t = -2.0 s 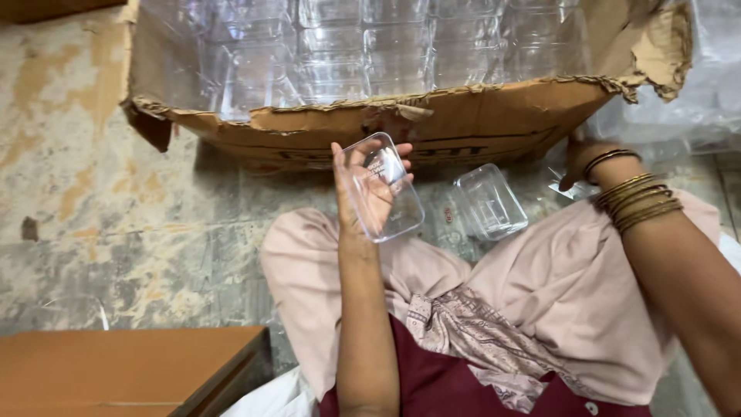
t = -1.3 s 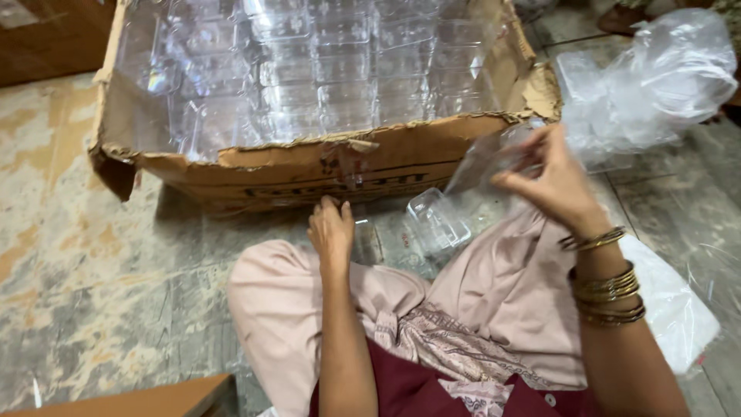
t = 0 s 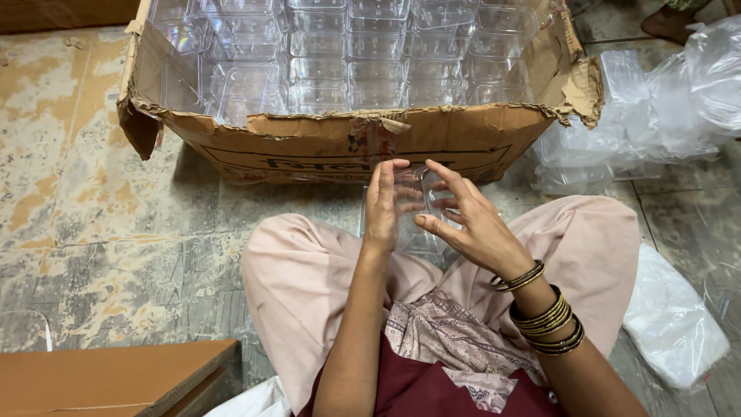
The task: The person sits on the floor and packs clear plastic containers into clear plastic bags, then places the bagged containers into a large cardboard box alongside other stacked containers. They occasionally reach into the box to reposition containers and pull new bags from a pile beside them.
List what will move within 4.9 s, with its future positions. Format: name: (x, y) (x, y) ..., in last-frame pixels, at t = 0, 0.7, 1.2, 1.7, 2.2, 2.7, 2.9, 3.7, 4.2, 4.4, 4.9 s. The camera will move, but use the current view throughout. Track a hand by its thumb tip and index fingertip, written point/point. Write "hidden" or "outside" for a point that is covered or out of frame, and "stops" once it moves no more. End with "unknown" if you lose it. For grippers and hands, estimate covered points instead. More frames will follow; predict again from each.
clear plastic container: (417, 197) (445, 186) (447, 194) (444, 190) (422, 186) (420, 187) (422, 189) (407, 195) (415, 167) (420, 172) (424, 178)
left hand: (382, 169)/(405, 165) (459, 247)/(424, 140) (449, 238)/(431, 147) (457, 242)/(418, 138) (415, 172)/(414, 158) (401, 166)/(410, 155) (389, 164)/(406, 152) (357, 168)/(382, 158) (408, 171)/(400, 131) (398, 170)/(399, 136) (392, 161)/(407, 139)
right hand: (417, 221)/(430, 161) (452, 194)/(461, 140) (448, 196)/(464, 135) (447, 205)/(462, 142) (425, 212)/(436, 160) (429, 204)/(438, 155) (422, 207)/(435, 146) (410, 226)/(435, 157) (425, 209)/(451, 149) (429, 207)/(455, 134) (429, 205)/(446, 140)

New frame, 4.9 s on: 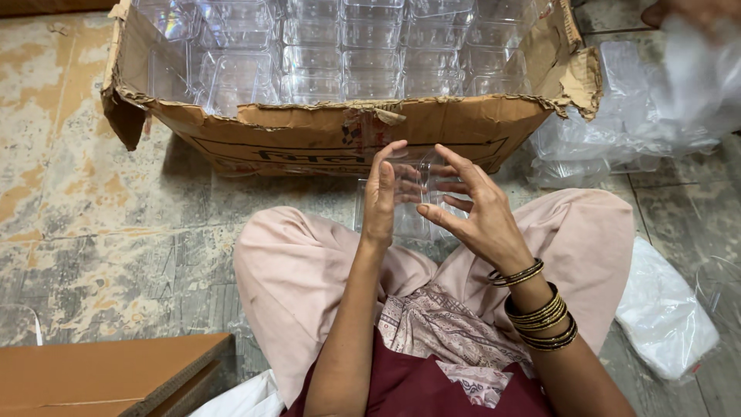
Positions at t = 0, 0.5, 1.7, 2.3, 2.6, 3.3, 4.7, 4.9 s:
clear plastic container: (375, 205) (375, 205) (375, 205) (375, 205) (368, 202) (369, 213) outside outside
clear plastic container: (417, 183) (419, 186) (418, 187) (302, 171) (310, 168) (295, 170) (515, 241) (546, 271)
left hand: (384, 167)/(401, 144) (389, 166)/(408, 146) (387, 162)/(410, 154) (254, 168)/(275, 143) (262, 160)/(307, 137) (264, 168)/(272, 157) (519, 254)/(512, 220) (533, 263)/(527, 239)
right hand: (421, 210)/(438, 146) (424, 213)/(441, 152) (423, 210)/(439, 151) (386, 229)/(390, 178) (365, 235)/(360, 197) (370, 225)/(355, 205) (641, 306)/(686, 273) (541, 301)/(598, 236)

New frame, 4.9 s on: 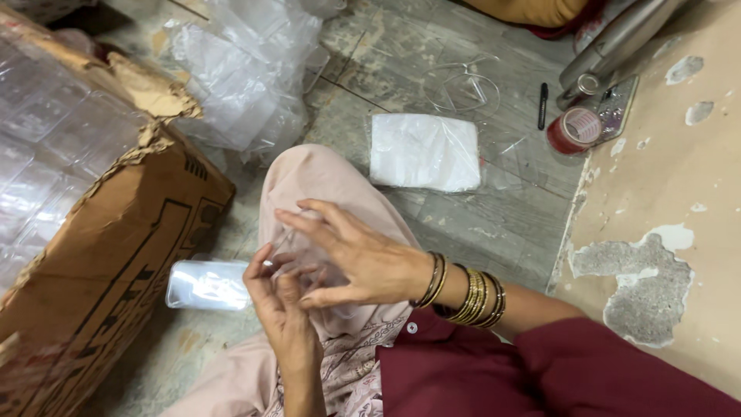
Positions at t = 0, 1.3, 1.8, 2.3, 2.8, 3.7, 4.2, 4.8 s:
clear plastic container: (295, 269) outside hidden hidden hidden hidden hidden hidden
clear plastic container: hidden hidden hidden outside outside (188, 281) (184, 287) (191, 285)
left hand: (280, 275)/(272, 244) (20, 409)/(40, 391) (161, 298)/(191, 296) (166, 302)/(170, 302) (106, 332)/(137, 328) (100, 318)/(103, 275) (145, 350)/(126, 296) (65, 396)/(68, 375)
right hand: (309, 304)/(282, 213) outside outside (5, 180)/outside outside (249, 319)/(235, 224) (215, 337)/(208, 245) (416, 149)/(423, 129)

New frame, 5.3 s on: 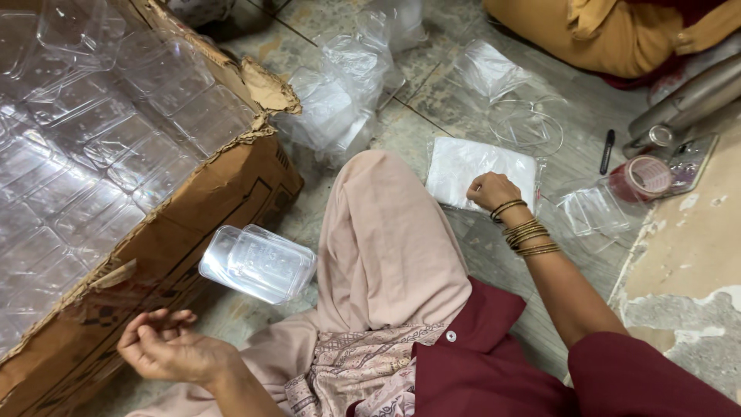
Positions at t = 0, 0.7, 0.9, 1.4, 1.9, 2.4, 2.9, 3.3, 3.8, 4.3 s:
clear plastic bag: (482, 175) (485, 171) (484, 177) (499, 180) (492, 178) (487, 177) (490, 183) (487, 184) (492, 184) (478, 112)
left hand: (140, 331)/(141, 324) (146, 316)/(150, 308) (139, 324)/(141, 317) (148, 315)/(149, 308) (148, 312)/(152, 304) (150, 311)/(154, 303) (145, 318)/(143, 318) (143, 322)/(144, 318) (147, 318)/(147, 314) (72, 365)/(73, 354)
right hand: (473, 194)/(473, 195) (454, 181)/(444, 152) (458, 172)/(451, 160) (471, 152)/(470, 157) (468, 152)/(474, 145) (456, 147)/(459, 144) (479, 127)/(485, 132) (477, 171)/(482, 167) (464, 169)/(471, 165) (505, 83)/(505, 89)

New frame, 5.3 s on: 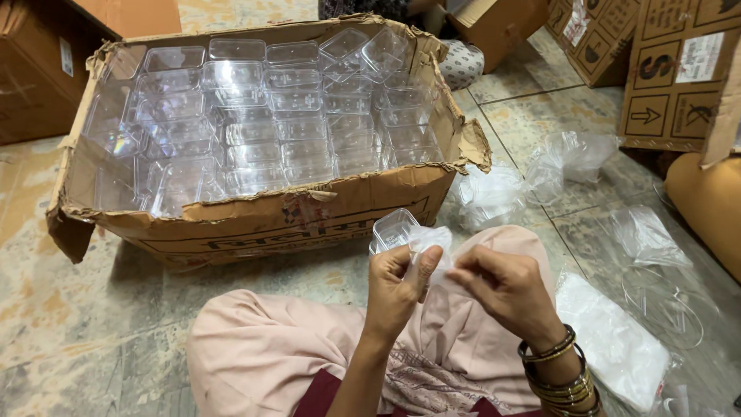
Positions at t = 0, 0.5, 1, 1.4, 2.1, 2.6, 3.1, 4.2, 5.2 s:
clear plastic bag: (433, 257) (421, 275) (417, 299) (420, 305) (408, 297) (444, 308) (428, 286) (416, 331) (419, 316)
left hand: (436, 248)/(437, 263) (415, 244)/(393, 270) (425, 253)/(393, 278) (437, 254)/(407, 281) (412, 249)/(414, 274) (377, 231)/(378, 255) (416, 243)/(421, 247) (423, 246)/(419, 264) (431, 257)/(431, 259)
right hand: (457, 273)/(466, 266) (451, 282)/(464, 276) (479, 264)/(482, 271) (436, 309)/(434, 286) (438, 307)/(458, 255) (459, 271)/(454, 270) (457, 246)/(451, 251) (452, 257)/(450, 249) (462, 256)/(453, 262)

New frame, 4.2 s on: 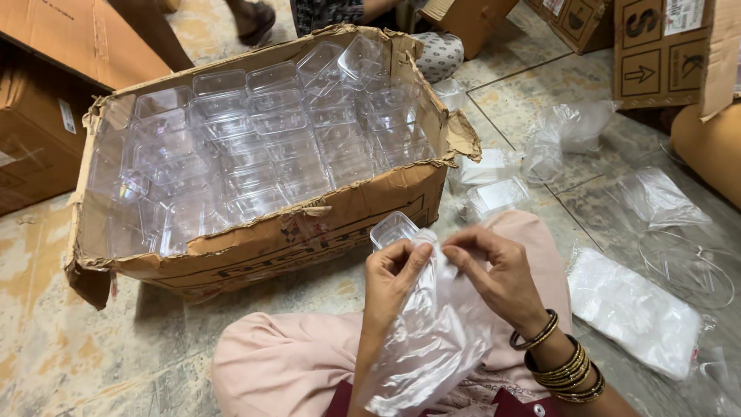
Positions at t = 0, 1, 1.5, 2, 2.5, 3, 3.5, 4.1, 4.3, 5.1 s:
clear plastic bag: (428, 330) (429, 315) (433, 329) (424, 338) (430, 343) (446, 343) (437, 337) (430, 320) (441, 318) (366, 307)
left hand: (424, 245)/(423, 264) (432, 256)/(433, 257) (434, 254)/(434, 256) (432, 255)/(437, 259) (437, 259)/(439, 265) (439, 262)/(436, 262) (441, 256)/(439, 258) (444, 255)/(444, 256) (440, 249)/(447, 255) (391, 244)/(389, 260)
right hand: (452, 252)/(450, 244) (463, 250)/(457, 257) (457, 259)/(449, 251) (458, 253)/(448, 254) (457, 262)/(456, 259) (456, 258)/(455, 254) (456, 257)/(457, 252) (466, 248)/(468, 246) (468, 248)/(471, 246) (532, 90)/(569, 35)

